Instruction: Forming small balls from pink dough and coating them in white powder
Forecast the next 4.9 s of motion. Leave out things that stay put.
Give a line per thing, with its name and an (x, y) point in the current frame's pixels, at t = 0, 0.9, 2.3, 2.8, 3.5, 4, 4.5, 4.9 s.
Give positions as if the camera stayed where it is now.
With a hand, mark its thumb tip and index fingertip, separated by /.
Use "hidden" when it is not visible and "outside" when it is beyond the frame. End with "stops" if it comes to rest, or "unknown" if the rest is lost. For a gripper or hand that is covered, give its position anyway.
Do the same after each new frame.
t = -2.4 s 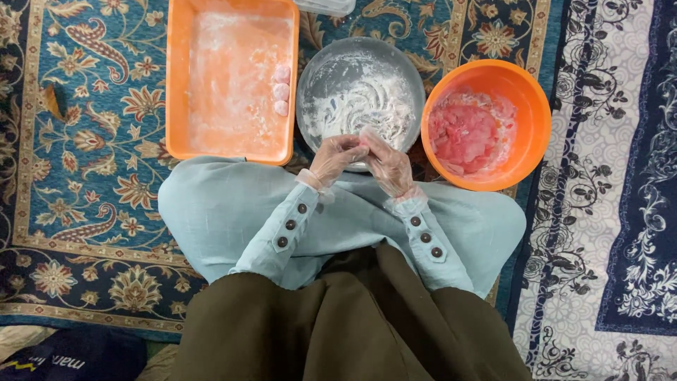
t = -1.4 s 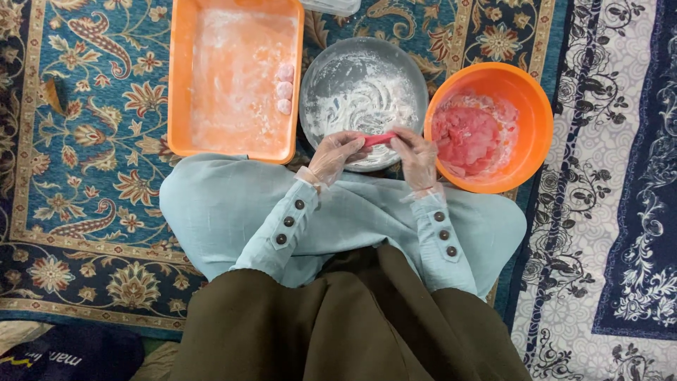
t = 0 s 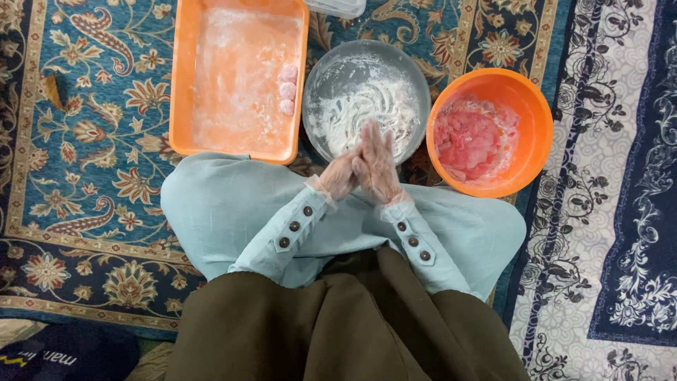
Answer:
left hand: (375, 171)/(375, 137) (350, 156)/(357, 132) (333, 125)/(376, 128) (316, 124)/(361, 117) (325, 122)/(359, 114) (335, 121)/(366, 117) (348, 126)/(378, 127) (346, 125)/(378, 128)
right hand: (351, 160)/(362, 126) (346, 163)/(357, 126) (342, 170)/(347, 134) (338, 196)/(339, 153) (361, 172)/(363, 136) (342, 171)/(351, 139) (454, 125)/(458, 119) (448, 152)/(463, 134)

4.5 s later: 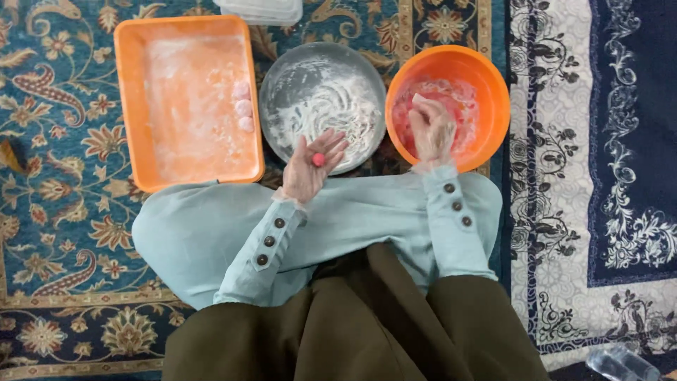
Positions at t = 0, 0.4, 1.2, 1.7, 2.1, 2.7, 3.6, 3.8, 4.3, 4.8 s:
left hand: (303, 134)/(334, 129) (301, 134)/(334, 131) (301, 132)/(334, 129) (303, 134)/(334, 130) (296, 132)/(331, 126) (323, 155)/(328, 128) (320, 148)/(333, 128) (320, 147)/(334, 127) (320, 145)/(333, 127) (303, 138)/(326, 126)
right hand: (409, 112)/(411, 106) (409, 139)/(421, 119) (423, 116)/(427, 109) (429, 109)/(431, 98) (338, 154)/(331, 150) (318, 158)/(320, 148) (416, 134)/(416, 119) (419, 112)/(418, 117) (423, 108)/(425, 106) (319, 157)/(313, 157)

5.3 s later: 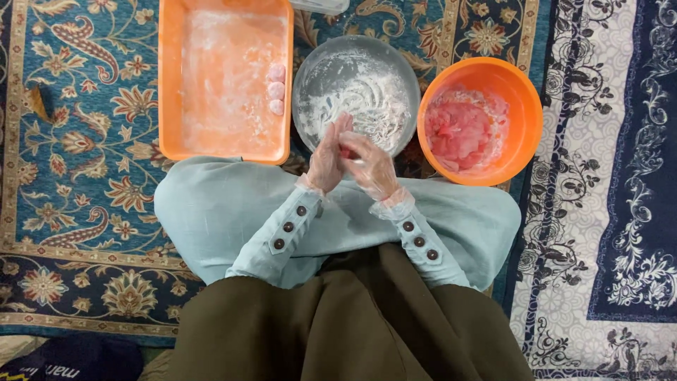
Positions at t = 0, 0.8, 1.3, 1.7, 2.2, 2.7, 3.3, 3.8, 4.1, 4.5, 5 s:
small pink dough ball: (346, 153) (361, 135) (361, 140) (370, 138) (363, 130) (359, 138) (364, 143) (372, 137) (369, 134) (352, 128) (357, 139)
left hand: (333, 127)/(347, 115) (361, 138)/(363, 128) (363, 143)/(361, 137) (357, 139)/(357, 136) (352, 126)/(364, 128) (354, 132)/(362, 132) (361, 140)/(360, 136) (355, 134)/(355, 132) (355, 133)/(360, 131) (357, 136)/(353, 124) (365, 146)/(362, 132)
right hand: (339, 158)/(340, 141) (360, 149)/(367, 119) (362, 146)/(364, 137) (384, 137)/(389, 130) (361, 147)/(375, 115) (353, 150)/(376, 115) (372, 148)/(373, 134) (393, 136)/(396, 129) (380, 139)/(379, 124) (357, 150)/(368, 121) (353, 155)/(360, 124)

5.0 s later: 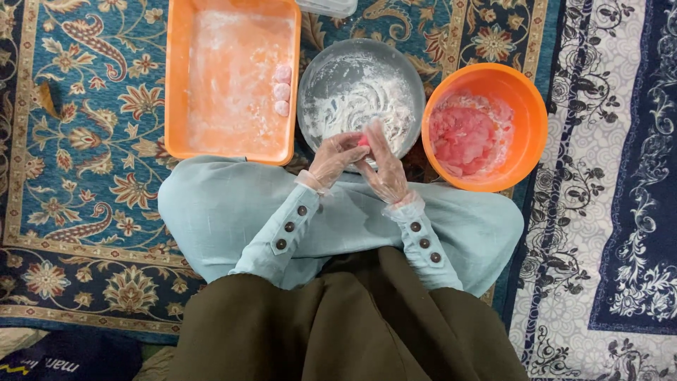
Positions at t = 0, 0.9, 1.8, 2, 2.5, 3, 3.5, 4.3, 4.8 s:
small pink dough ball: (363, 142) (380, 142) (359, 134) (369, 144) (374, 146) (380, 141) (359, 133) (368, 150) (377, 145)
left hand: (371, 149)/(368, 135) (364, 143)/(365, 140) (361, 135)/(359, 129) (369, 145)/(370, 135) (366, 144)/(366, 141) (364, 139)/(365, 136) (364, 139)/(362, 126) (366, 148)/(366, 143) (361, 144)/(362, 139)
right hand: (359, 158)/(367, 127) (404, 139)/(407, 134) (368, 159)/(371, 127) (362, 156)/(378, 124) (385, 150)/(387, 140) (399, 140)/(401, 131) (355, 171)/(370, 125) (369, 156)/(368, 141) (391, 146)/(394, 137)

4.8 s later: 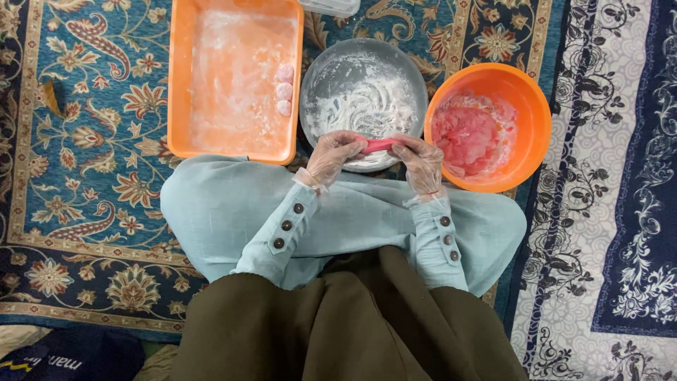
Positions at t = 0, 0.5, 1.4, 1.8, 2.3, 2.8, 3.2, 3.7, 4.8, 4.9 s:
small pink dough ball: (380, 145) (379, 136) (368, 150) (374, 147) (381, 142) (359, 133) (368, 141) hidden hidden hidden
left hand: (363, 144)/(365, 139) (362, 135)/(367, 131) (373, 151)/(375, 142) (370, 146)/(369, 141) (365, 141)/(366, 137) (365, 139)/(364, 127) (370, 144)/(376, 136) (366, 136)/(378, 131) (365, 136)/(362, 122) (364, 132)/(369, 121)
right hand: (394, 146)/(396, 137) (389, 140)/(392, 128) (359, 157)/(363, 134) (381, 152)/(381, 142) (397, 144)/(402, 135) (356, 166)/(369, 127) (368, 147)/(375, 120) (350, 162)/(355, 134) (340, 156)/(345, 123) (341, 153)/(346, 119)

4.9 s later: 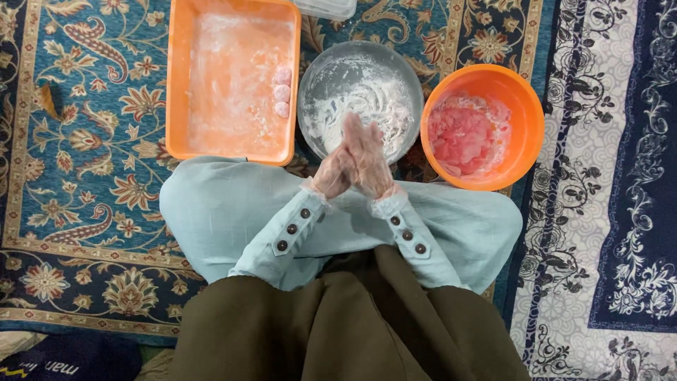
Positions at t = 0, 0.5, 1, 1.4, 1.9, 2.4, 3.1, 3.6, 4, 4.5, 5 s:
small pink dough ball: hidden (348, 152) (350, 153) (352, 153) (354, 149) (357, 145) (359, 145) (361, 145) (361, 146) (362, 147) (375, 143)
left hand: (359, 133)/(364, 122) (319, 125)/(357, 117) (337, 137)/(365, 126) (321, 127)/(358, 120) (322, 128)/(363, 123) (330, 130)/(372, 124) (341, 145)/(366, 135) (324, 128)/(370, 124) (317, 132)/(357, 122) (317, 131)/(364, 124) (298, 115)/(323, 107)
right hand: (337, 154)/(342, 121) (345, 175)/(349, 141) (333, 161)/(343, 122) (343, 180)/(359, 140) (333, 199)/(342, 157) (350, 157)/(365, 120) (332, 176)/(339, 134) (358, 163)/(370, 124) (329, 203)/(334, 160) (357, 156)/(359, 134) (373, 145)/(373, 137)

